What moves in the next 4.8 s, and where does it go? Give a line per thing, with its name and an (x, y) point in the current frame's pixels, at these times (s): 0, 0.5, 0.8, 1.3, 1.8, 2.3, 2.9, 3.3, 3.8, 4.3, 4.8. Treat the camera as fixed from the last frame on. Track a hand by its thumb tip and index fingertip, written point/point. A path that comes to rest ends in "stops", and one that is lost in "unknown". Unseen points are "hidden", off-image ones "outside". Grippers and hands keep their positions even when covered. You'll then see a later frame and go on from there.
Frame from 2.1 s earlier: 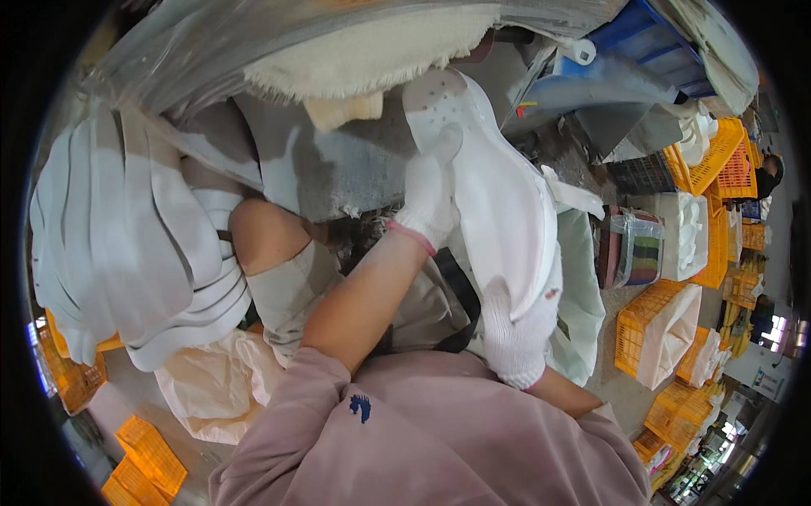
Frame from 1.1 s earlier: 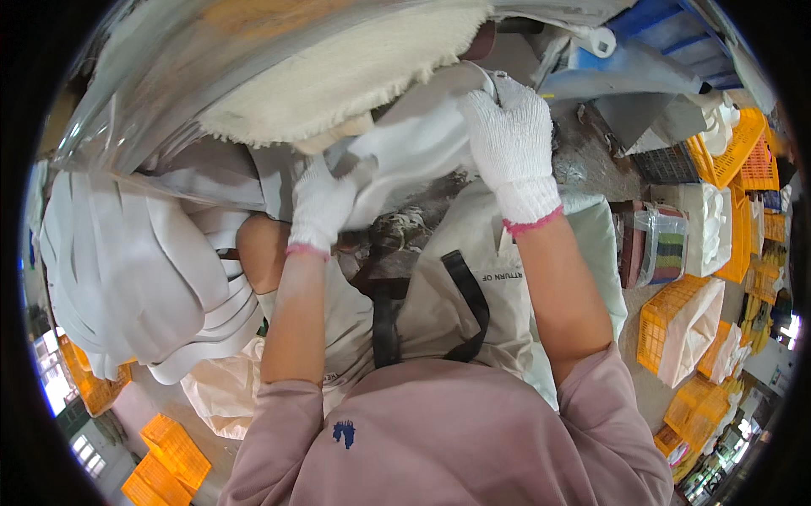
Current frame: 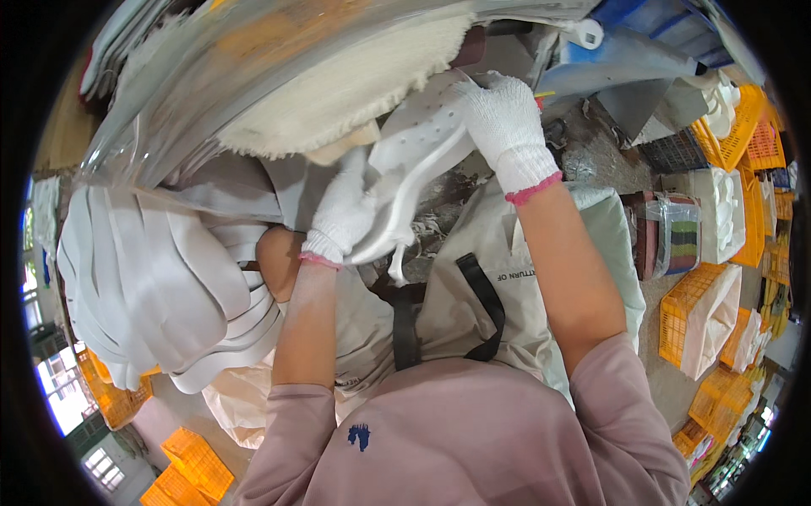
white shoe sole: (412, 152) (497, 154) (488, 132) (440, 119) (404, 221) (382, 160) (402, 228) (417, 222) (420, 220) (393, 178) (387, 160)
left hand: (396, 176)/(382, 162) (478, 124)/(482, 124) (460, 122)/(462, 110) (422, 118)/(413, 96) (349, 167)/(408, 161) (378, 147)/(379, 137) (394, 153)/(409, 141) (388, 150)/(415, 144) (387, 157)/(416, 154) (373, 141)/(398, 139) (359, 143)/(391, 127)
right hand: (450, 95)/(472, 85) (501, 242)/(542, 173) (493, 171)/(514, 112) (438, 142)/(446, 122) (420, 275)/(405, 230) (368, 190)/(386, 169) (356, 244)/(360, 193) (389, 248)/(393, 206) (416, 313)/(435, 271) (369, 217)/(398, 173) (361, 192)/(385, 159)

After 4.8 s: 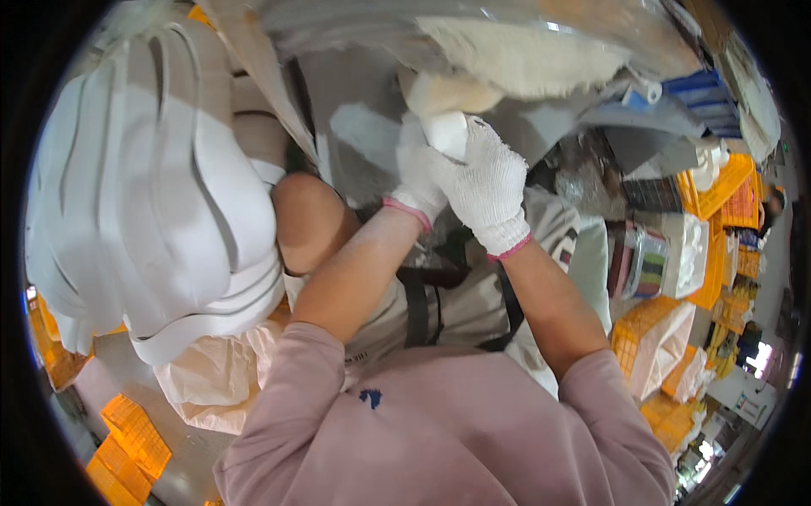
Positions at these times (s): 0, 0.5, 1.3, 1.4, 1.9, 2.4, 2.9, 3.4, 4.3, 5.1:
white shoe sole: (445, 134) (450, 172) (470, 188) (509, 197) hidden hidden hidden hidden hidden hidden
white shoe sole: hidden hidden hidden hidden (52, 243) hidden (524, 232) (565, 174) (459, 162) (482, 121)
left hand: (418, 110)/(443, 105) (446, 112)/(458, 108) (438, 137)/(446, 132) (458, 185)/(461, 165) unknown
right hand: (423, 157)/(450, 131) (428, 214)/(429, 182) (492, 223)/(486, 197) (527, 253)/(520, 227) (561, 254)/(563, 234) (509, 252)/(507, 239) (568, 302)/(580, 267) (575, 246)/(598, 207) (523, 91)/(522, 95) (535, 109)/(543, 100)

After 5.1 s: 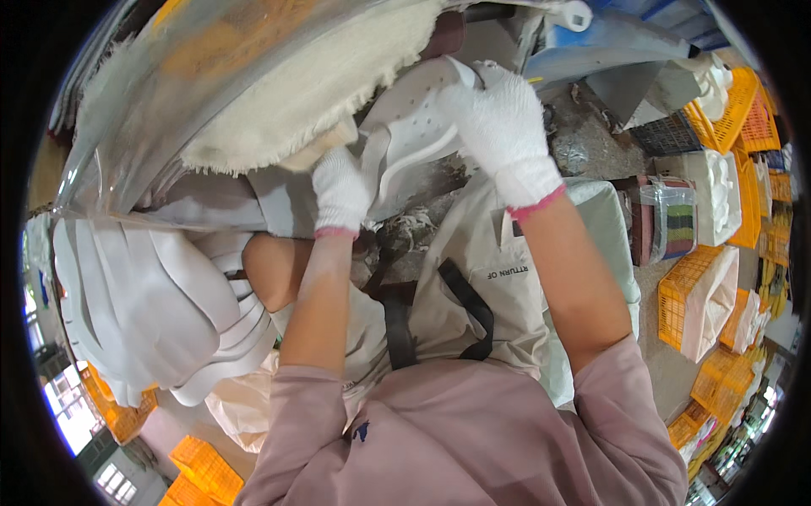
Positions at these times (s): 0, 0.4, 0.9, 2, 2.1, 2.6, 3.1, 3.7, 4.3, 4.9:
white shoe sole: (412, 126) (467, 193) (452, 132) (420, 228) (415, 229) (407, 217) (390, 210) (381, 162) (388, 163) (546, 174)
left hand: (384, 141)/(367, 145) (452, 137)/(459, 135) (425, 112)/(418, 102) (370, 134)/(384, 129) (379, 133)/(392, 126) (360, 148)/(396, 144) (343, 144)/(397, 132) (371, 134)/(381, 122) (349, 117)/(376, 111) (368, 292)/(380, 279)
right hand: (446, 98)/(464, 79) (460, 168)/(486, 130) (468, 172)/(469, 108) (359, 230)/(373, 198) (369, 249)/(380, 201) (370, 228)/(373, 170) (402, 287)/(410, 240) (361, 206)/(385, 160) (390, 238)/(400, 221) (572, 275)/(579, 249)

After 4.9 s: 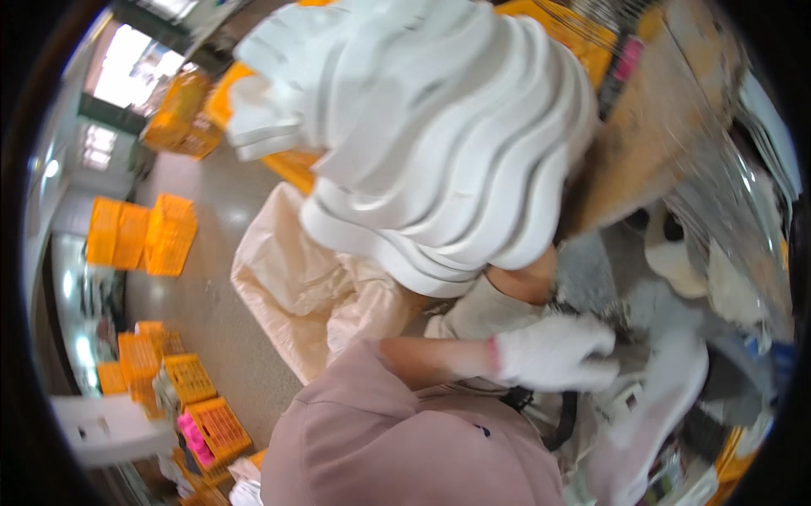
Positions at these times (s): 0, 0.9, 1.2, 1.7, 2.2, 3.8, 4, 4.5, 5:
white shoe sole: hidden (327, 37) (218, 28) (593, 385) (673, 379) (686, 303) (651, 289) (666, 351) (634, 290)
left hand: (599, 362)/(590, 356) (313, 87)/(310, 51) (208, 79)/(223, 70) (552, 396)/(574, 383) (676, 317)/(680, 312) (678, 289)/(667, 281) (629, 269)/(617, 241) (678, 308)/(673, 302) (646, 281)/(647, 271)
right hand: (610, 451)/(623, 441) (312, 137)/(309, 100) (320, 150)/(312, 86) (633, 437)/(640, 415) (642, 430)/(672, 429) (679, 343)/(712, 336) (693, 303)/(697, 302) (658, 365)/(682, 340) (616, 331)/(629, 310)

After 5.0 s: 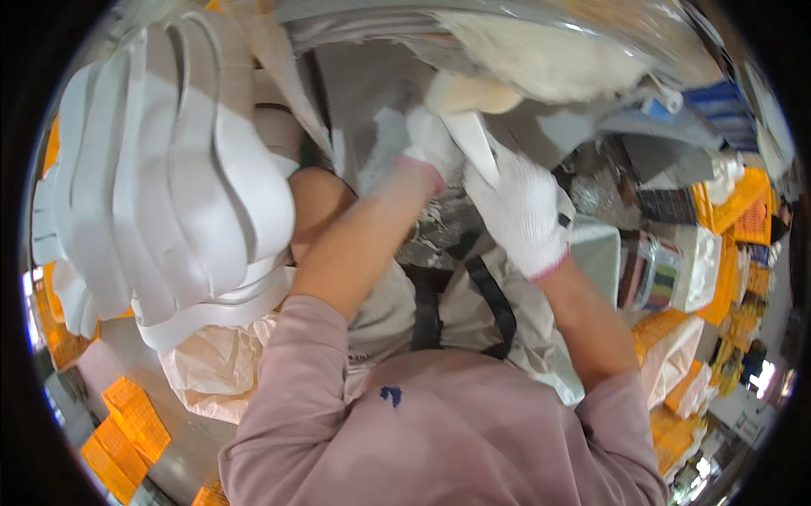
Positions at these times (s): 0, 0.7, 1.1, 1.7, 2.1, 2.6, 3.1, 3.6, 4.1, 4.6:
white shoe sole: (469, 142) (468, 183) (476, 184) (468, 127) (475, 168) (497, 212) hidden hidden hidden hidden
white shoe sole: hidden hidden hidden hidden hidden hidden hidden hidden (531, 233) (587, 189)
left hand: (476, 122)/(475, 112) (446, 92)/(474, 93) (430, 111)/(481, 119) (434, 109)/(457, 105) (449, 98)/(466, 102) (449, 122)/(450, 126) (58, 194)/(62, 191) unknown
right hand: (479, 196)/(477, 165) (450, 196)/(459, 155) (466, 261)/(488, 231) (440, 153)/(470, 127) (455, 209)/(465, 201) (537, 286)/(540, 261) (582, 288)/(588, 272) (496, 265)/(494, 234) (593, 295)/(596, 261) (594, 261)/(619, 231)

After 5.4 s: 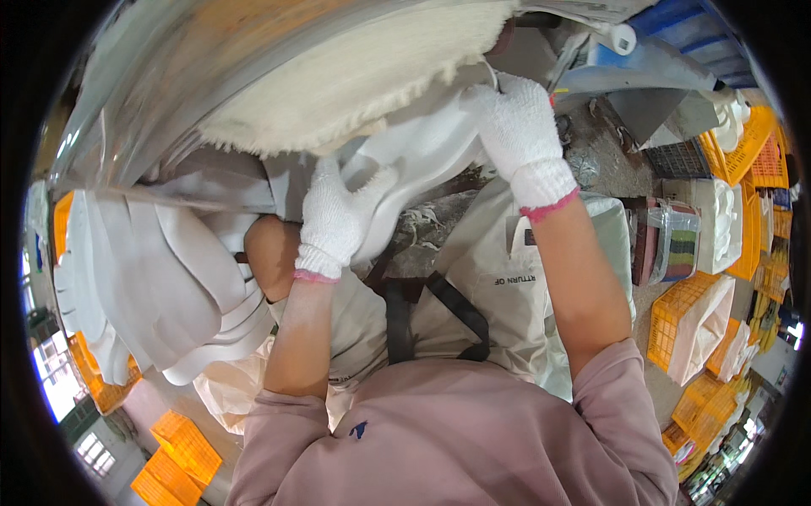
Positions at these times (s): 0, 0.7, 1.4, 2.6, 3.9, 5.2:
white shoe sole: (412, 158) (469, 93) (499, 134) (414, 197) (419, 196) hidden
left hand: (380, 169)/(353, 151) (438, 96)/(430, 82) (465, 107)/(472, 99) (366, 116)/(405, 109) (395, 140)/(413, 128) (109, 314)/(97, 295)
right hand: (472, 98)/(470, 102) (483, 119)/(519, 79) (498, 217)/(476, 149) (377, 207)/(378, 169) (399, 256)/(415, 222) (543, 250)/(544, 224)

